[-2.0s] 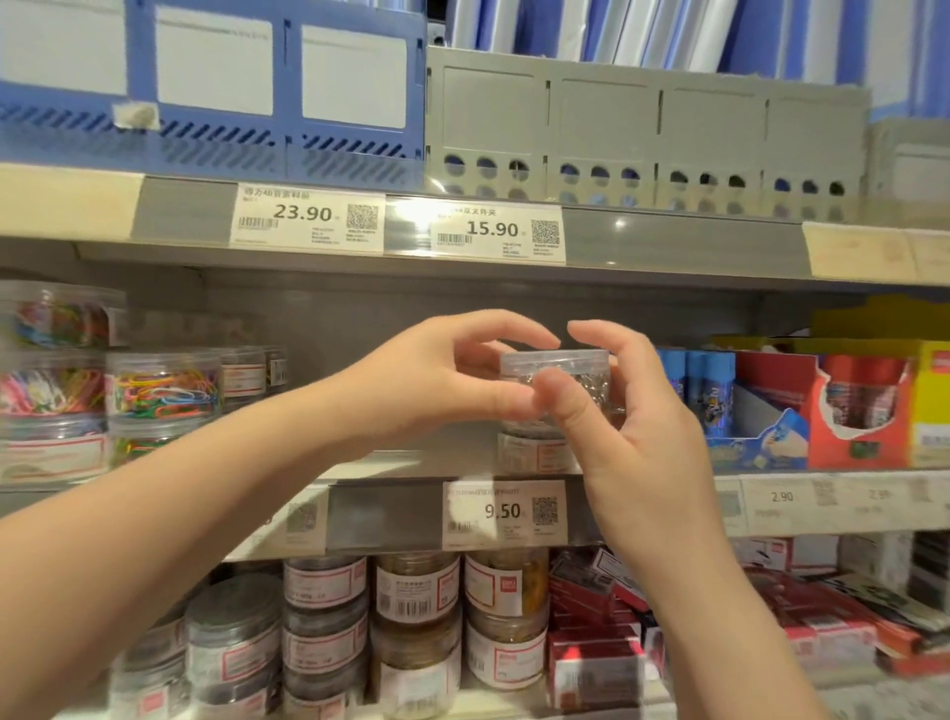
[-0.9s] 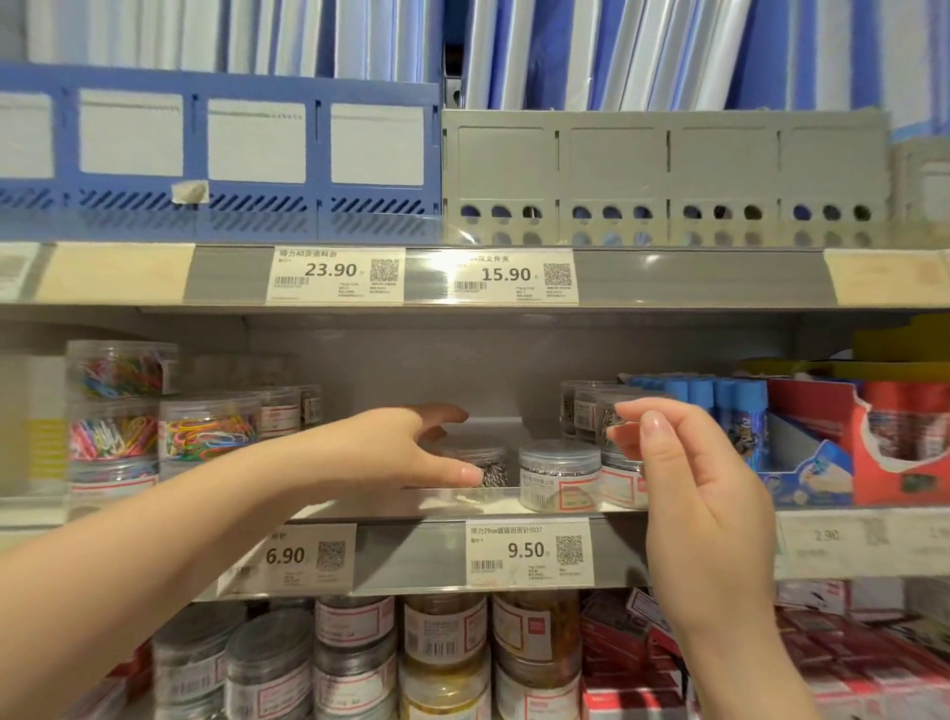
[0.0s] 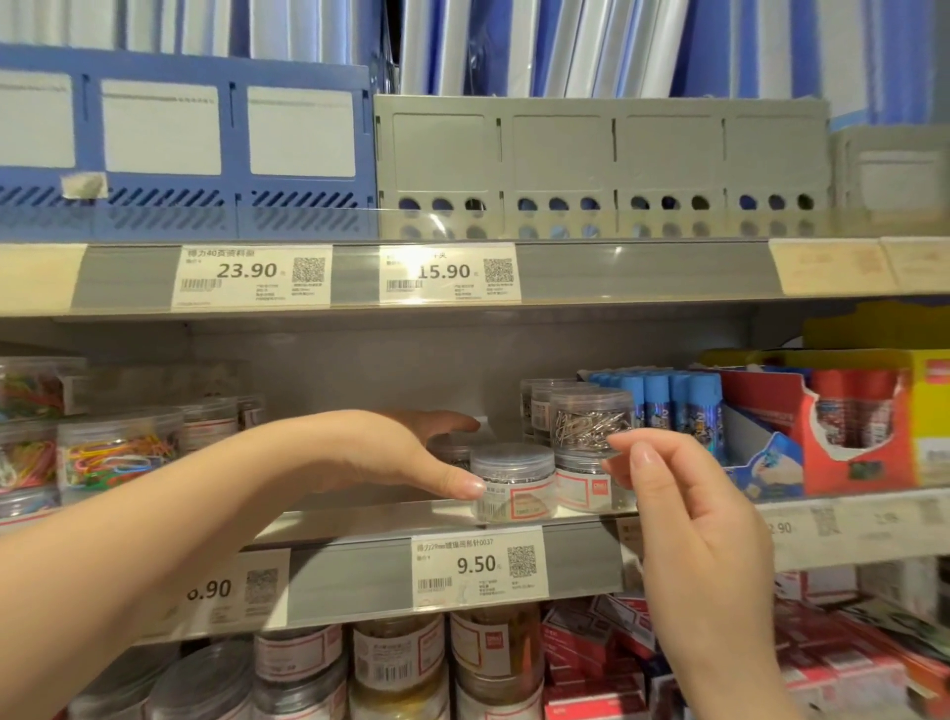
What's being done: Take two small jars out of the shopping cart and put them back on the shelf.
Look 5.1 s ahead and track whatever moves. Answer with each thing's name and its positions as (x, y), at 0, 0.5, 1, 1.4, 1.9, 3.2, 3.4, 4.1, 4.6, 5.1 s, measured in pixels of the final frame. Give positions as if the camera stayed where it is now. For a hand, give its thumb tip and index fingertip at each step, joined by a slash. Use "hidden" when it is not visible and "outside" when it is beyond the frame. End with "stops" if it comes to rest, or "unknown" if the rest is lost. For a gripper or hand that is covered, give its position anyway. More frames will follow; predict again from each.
clear jar of silver paper clips: (453, 453) (473, 448) (492, 443) stops
left hand: (493, 504)/(490, 426) (526, 496)/(529, 406) (523, 526)/(525, 426) (542, 508)/(517, 420) (568, 464)/(551, 397) unknown
right hand: (646, 453)/(598, 453) (632, 469)/(594, 444) (647, 492)/(603, 462) (645, 489)/(606, 477) (694, 521)/(647, 527) unknown

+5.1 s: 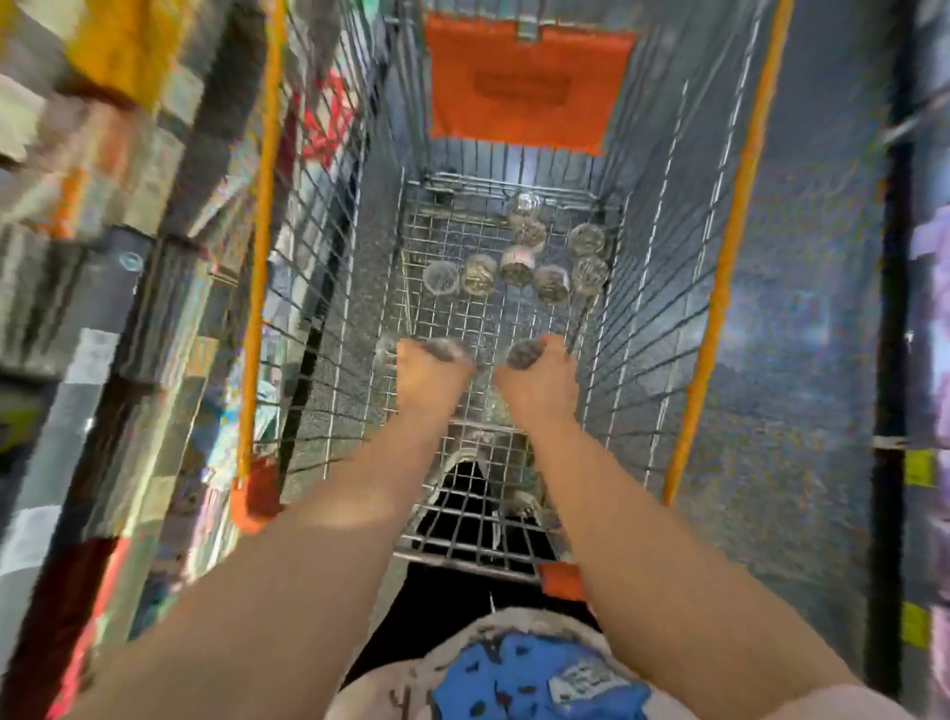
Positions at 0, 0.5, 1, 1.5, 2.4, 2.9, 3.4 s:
clear jar of silver paper clips: (442, 352) (210, 383) hidden hidden hidden hidden hidden
clear jar of silver paper clips: (524, 355) (361, 312) hidden hidden hidden hidden hidden
left hand: (464, 358)/(440, 350) (301, 334)/(217, 297) unknown
right hand: (498, 365)/(533, 341) (300, 350)/(363, 268) unknown

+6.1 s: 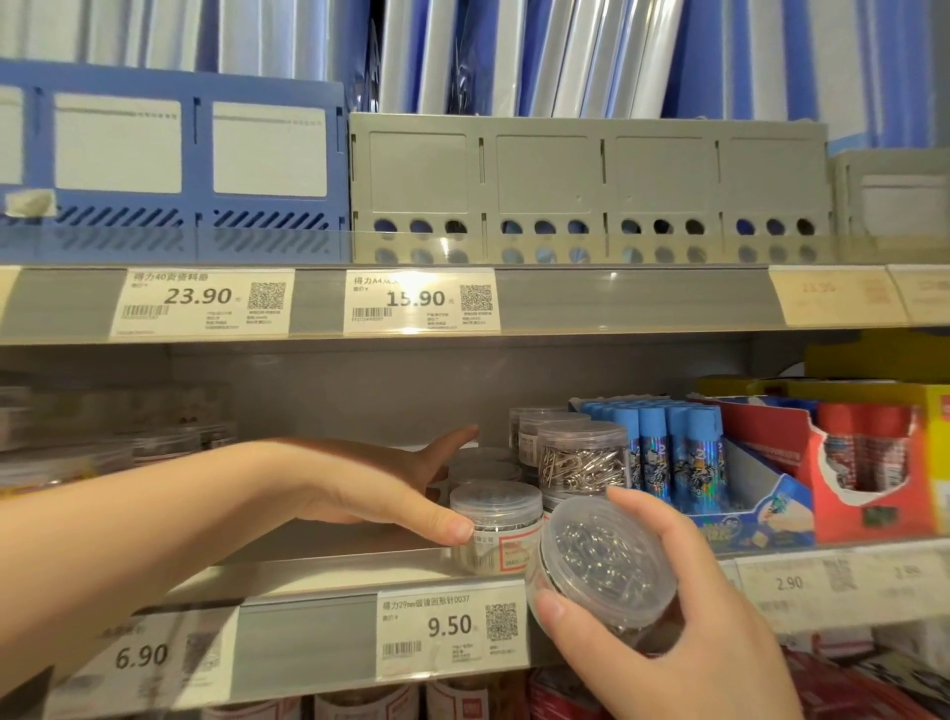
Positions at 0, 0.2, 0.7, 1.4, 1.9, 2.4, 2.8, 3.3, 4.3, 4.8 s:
clear jar of silver paper clips: (600, 569) (602, 562) (566, 513) (488, 492) (451, 433) (480, 439) stops
left hand: (475, 527)/(491, 420) (480, 541)/(497, 417) (463, 581)/(537, 393) (470, 557)/(512, 423) (448, 475)/(467, 411) (475, 465)/(488, 430) (477, 462)/(482, 428) (482, 464)/(489, 425) (492, 456)/(488, 411) (493, 454)/(492, 414)
right hand: (523, 629)/(589, 492) (517, 623)/(585, 483) (498, 554)/(575, 420) (486, 515)/(540, 389) (603, 513)/(583, 458) (676, 520)/(670, 457) (674, 515)/(664, 454) (675, 516)/(663, 449) (604, 528)/(600, 491) (599, 516)/(603, 495)

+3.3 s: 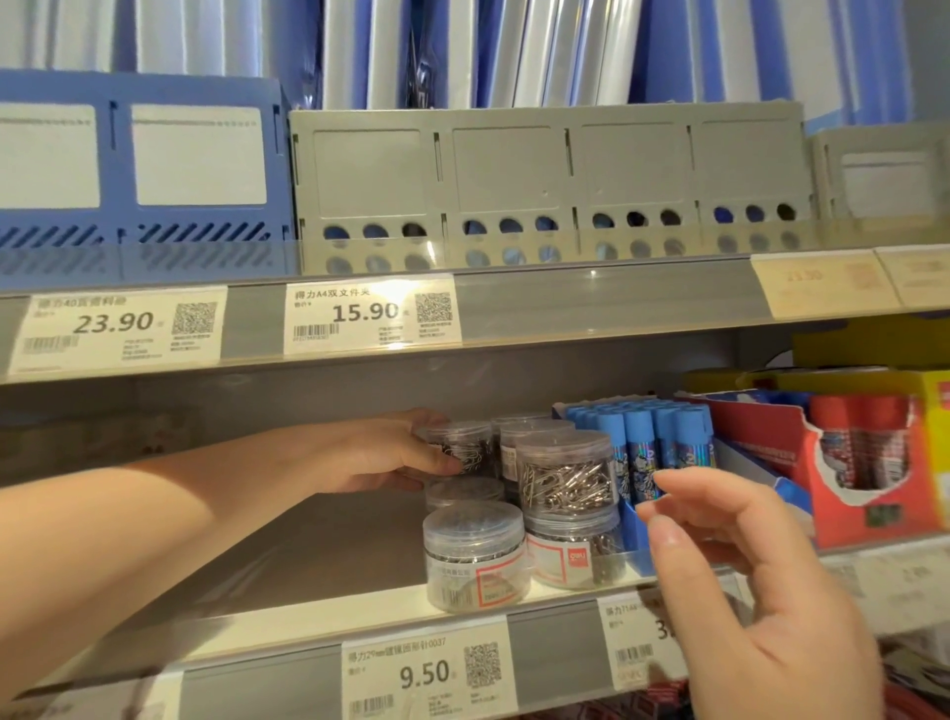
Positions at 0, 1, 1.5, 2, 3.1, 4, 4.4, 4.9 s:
left hand: (463, 480)/(469, 438) (473, 471)/(469, 421) (475, 468)/(473, 426) (476, 465)/(464, 412) (468, 452)/(426, 373) unknown
right hand: (663, 543)/(648, 466) (589, 554)/(583, 513) (584, 541)/(586, 517) (583, 539)/(586, 524) (640, 599)/(629, 583) unknown

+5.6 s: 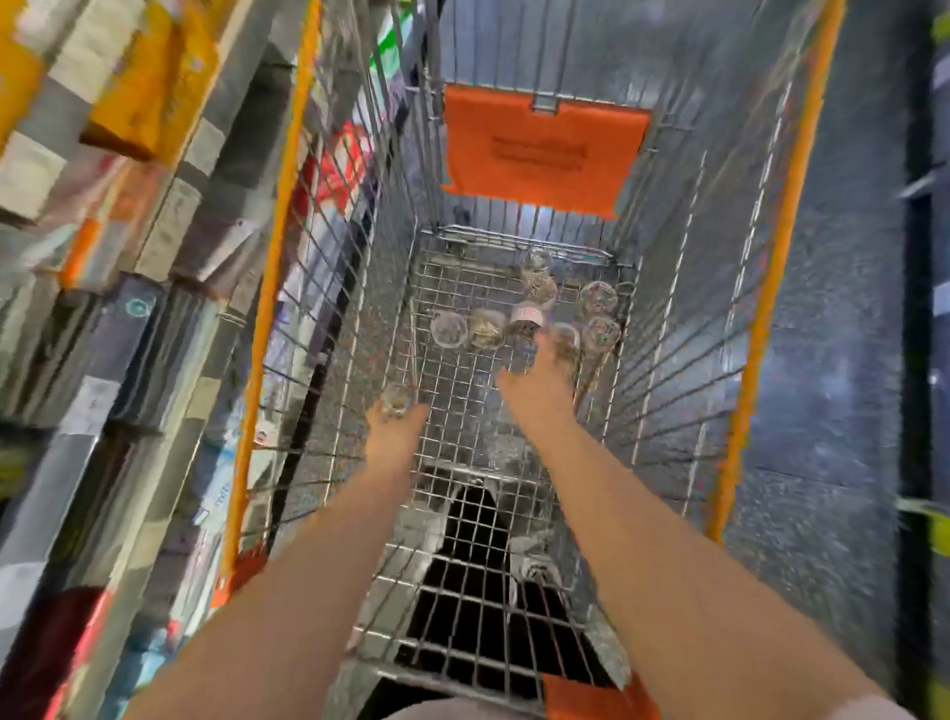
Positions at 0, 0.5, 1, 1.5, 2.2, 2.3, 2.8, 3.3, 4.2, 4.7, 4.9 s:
clear jar of silver paper clips: (395, 401) (397, 396) (411, 397) (386, 381) hidden hidden hidden hidden hidden hidden hidden
clear jar of silver paper clips: (487, 328) (486, 320) (480, 344) (465, 331) hidden hidden hidden hidden hidden hidden hidden
left hand: (425, 398)/(382, 395) (415, 390)/(380, 393) (429, 398)/(408, 390) (414, 350)/(362, 354) unknown
right hand: (491, 370)/(537, 331) (474, 313)/(505, 300) (464, 350)/(487, 335) (429, 353)/(467, 313) unknown

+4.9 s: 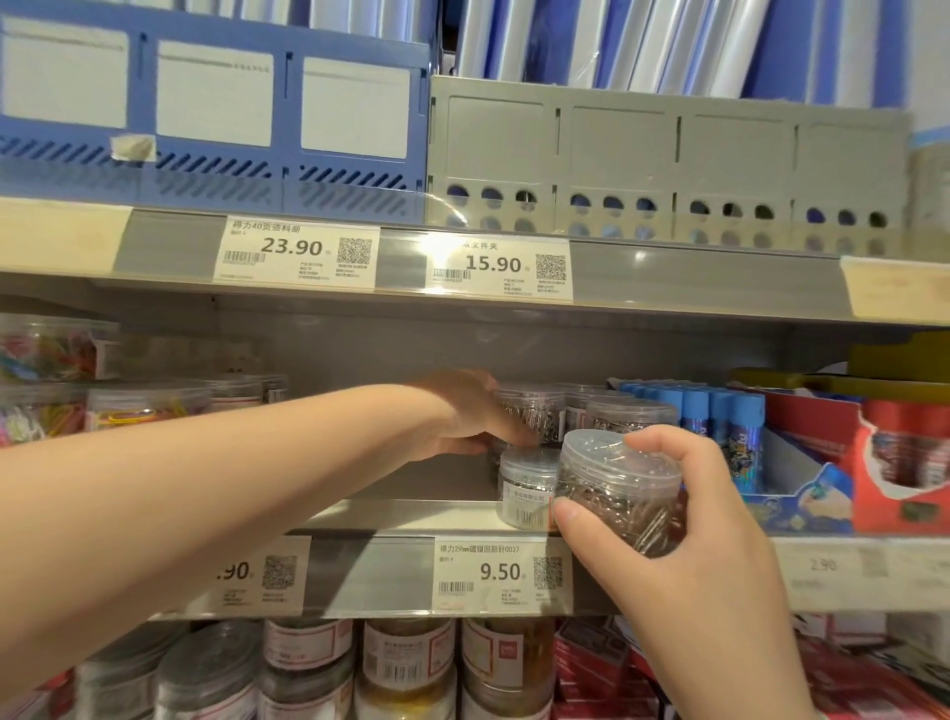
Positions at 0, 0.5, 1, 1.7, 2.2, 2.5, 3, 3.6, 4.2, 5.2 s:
clear jar of silver paper clips: (619, 491) (616, 483) (603, 445) (547, 413) (528, 412) (536, 428) (547, 432) stops
left hand: (543, 441)/(508, 399) (538, 442)/(516, 407) (523, 399)/(502, 371) (559, 479)/(536, 379) (549, 450)/(519, 376) (549, 448)/(522, 383) (567, 467)/(536, 389) (572, 464)/(538, 383) (582, 466)/(527, 363) unknown
right hand: (549, 516)/(619, 436) (552, 512)/(617, 432) (539, 467)/(608, 399) (544, 419)/(558, 342) (645, 372)/(605, 346) (706, 385)/(663, 384) (719, 398)/(676, 405) (711, 417)/(670, 425) (749, 425)/(705, 437) unknown

